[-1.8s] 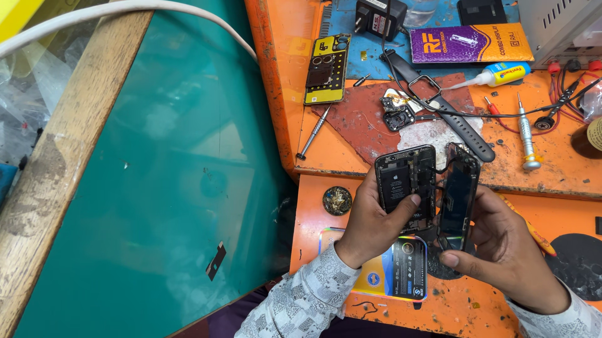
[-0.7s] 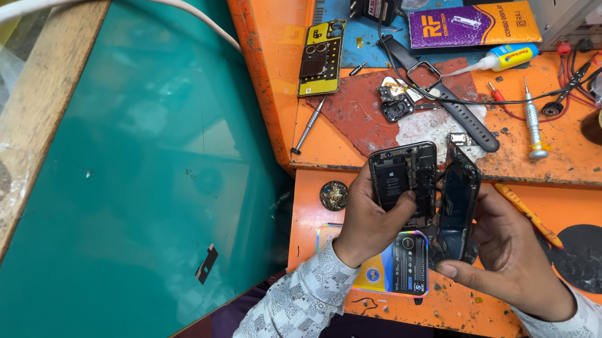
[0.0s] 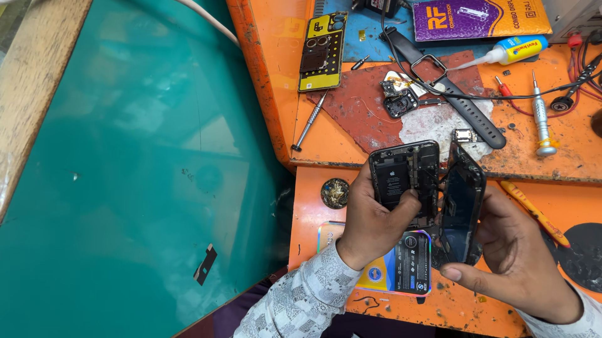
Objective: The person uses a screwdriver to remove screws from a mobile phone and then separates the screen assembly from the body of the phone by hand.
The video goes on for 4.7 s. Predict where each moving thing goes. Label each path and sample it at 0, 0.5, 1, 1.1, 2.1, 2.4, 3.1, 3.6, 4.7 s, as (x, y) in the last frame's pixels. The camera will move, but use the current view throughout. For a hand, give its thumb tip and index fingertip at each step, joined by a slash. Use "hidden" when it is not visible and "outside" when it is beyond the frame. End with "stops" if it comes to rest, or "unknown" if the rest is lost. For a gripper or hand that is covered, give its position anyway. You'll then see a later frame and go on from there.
black phone screen assembly: (463, 205) (468, 209) (461, 218) (462, 219) (465, 204) (464, 208) (466, 213) (463, 216) (462, 222)
left hand: (415, 192)/(414, 166) (418, 197)/(414, 171) (415, 200)/(410, 174) (418, 199)/(411, 174) (425, 198)/(421, 168) (422, 199)/(418, 172) (420, 202)/(417, 178) (417, 205)/(417, 177) (423, 209)/(415, 177)
right hand: (445, 268)/(447, 191) (451, 276)/(453, 192) (446, 286)/(453, 202) (449, 287)/(454, 202) (458, 267)/(459, 193) (458, 273)/(458, 196) (457, 281)/(460, 199) (457, 284)/(461, 197) (452, 285)/(466, 202)

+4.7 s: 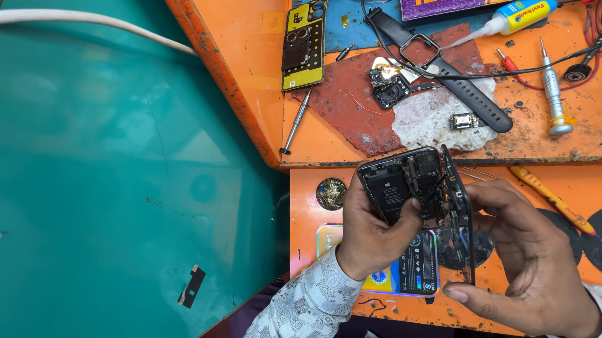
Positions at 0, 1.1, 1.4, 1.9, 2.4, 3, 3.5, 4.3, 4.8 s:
opened black phone body with exposed battery: (403, 190) (401, 194) (399, 196) (413, 189) (411, 190) (410, 191) (408, 192) (408, 204) (419, 206)
black phone screen assembly: (459, 214) (453, 220) (450, 223) (466, 190) (465, 188) (452, 199) (446, 201) (441, 193) (449, 192)
left hand: (417, 202)/(406, 170) (412, 205)/(407, 172) (415, 203)/(406, 171) (404, 205)/(411, 157) (418, 196)/(415, 163) (423, 196)/(416, 165) (422, 195)/(415, 164) (414, 193)/(419, 154) (357, 188)/(416, 156)
right hand: (452, 282)/(462, 192) (446, 289)/(456, 196) (446, 292)/(453, 198) (473, 249)/(458, 185) (476, 245)/(459, 180) (467, 256)/(457, 181) (463, 260)/(461, 182) (462, 224)/(460, 188) (463, 208)/(486, 192)

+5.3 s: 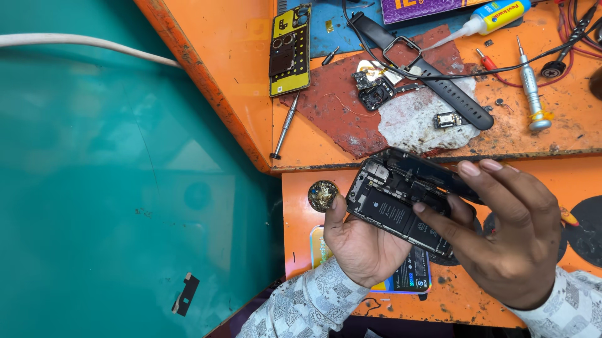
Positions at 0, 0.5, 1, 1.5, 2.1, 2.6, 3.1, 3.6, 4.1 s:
black phone screen assembly: (436, 176) (430, 181) (435, 180) (444, 181) (453, 184) (452, 185) (450, 188) (446, 192) (442, 196)
left hand: (330, 194)/(401, 159) (331, 208)/(399, 159) (340, 213)/(397, 178) (344, 216)/(397, 181) (350, 222)/(406, 184) (349, 219)/(407, 177) (349, 220)/(407, 171) (351, 220)/(410, 161) (360, 216)/(416, 159)
right hand: (445, 207)/(421, 203) (440, 216)/(416, 208) (428, 223)/(415, 209) (428, 221)/(423, 203) (424, 221)/(431, 203) (426, 223)/(435, 201) (428, 222)/(435, 205) (431, 221)/(437, 199) (437, 222)/(447, 202)

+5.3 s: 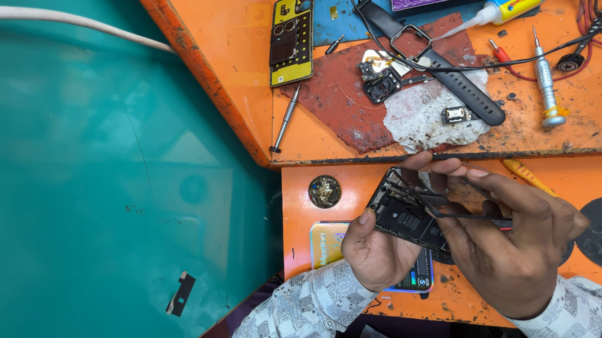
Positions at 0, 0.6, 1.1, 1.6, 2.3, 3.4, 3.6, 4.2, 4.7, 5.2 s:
opened black phone body with exposed battery: (416, 214) (417, 214) (420, 213) (421, 207) (412, 197) (408, 201) (409, 203) (414, 200) (414, 199) (411, 203)
left hand: (365, 211)/(427, 156) (380, 212)/(434, 157) (382, 206)/(429, 152) (384, 198)/(428, 152) (415, 192)/(418, 172) (418, 211)/(431, 181) (419, 214)/(434, 186) (427, 203)/(427, 180) (420, 204)/(423, 179) (419, 203)/(429, 175)
right hand: (444, 219)/(460, 214) (453, 221)/(459, 219) (453, 224)/(459, 219) (470, 227)/(449, 207) (469, 204)/(494, 197) (464, 222)/(495, 216) (465, 226)/(494, 219) (473, 216)/(493, 206) (470, 219)/(490, 213) (465, 228)/(481, 223)

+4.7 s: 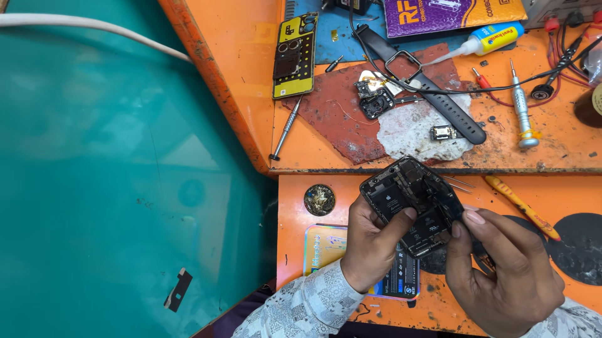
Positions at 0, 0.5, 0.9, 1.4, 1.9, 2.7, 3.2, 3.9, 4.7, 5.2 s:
opened black phone body with exposed battery: (408, 207) (405, 211) (403, 212) (406, 210) (403, 210) (414, 223) (402, 208) (434, 205) (437, 226) (428, 231)
black phone screen assembly: (450, 207) (441, 209) (438, 217) (438, 213) (435, 212) (438, 205) (426, 188) (467, 169) (455, 193) (459, 194)
left hand: (413, 212)/(416, 189) (413, 211)/(422, 185) (414, 212)/(417, 188) (408, 198)/(404, 177) (408, 196)/(405, 182) (358, 181)/(405, 178) (351, 166)/(378, 150) (388, 180)/(399, 155) (386, 207)/(411, 188) (395, 208)/(415, 189)
right hand: (459, 227)/(476, 220) (454, 235)/(469, 229) (440, 240)/(452, 220) (433, 239)/(444, 207) (430, 242)/(443, 214) (448, 223)/(442, 192) (437, 201)/(444, 179) (463, 177)/(483, 160) (468, 197)/(495, 168) (424, 230)/(433, 217)

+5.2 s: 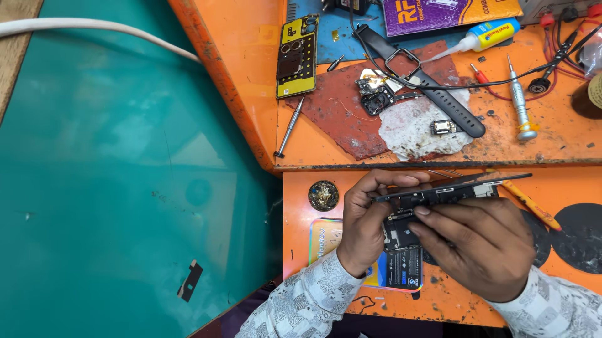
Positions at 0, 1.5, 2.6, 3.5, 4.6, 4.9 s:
black phone screen assembly: (453, 189) (466, 189) stops
left hand: (390, 203)/(410, 184) (399, 215)/(417, 187) (398, 220)/(415, 188) (407, 211)/(416, 188) (402, 213)/(418, 189) (400, 211)/(419, 187)
right hand: (419, 225)/(428, 212) (431, 243)/(417, 225) (431, 227)/(431, 205) (424, 231)/(433, 210) (419, 230)/(424, 210) (419, 228)/(424, 211)

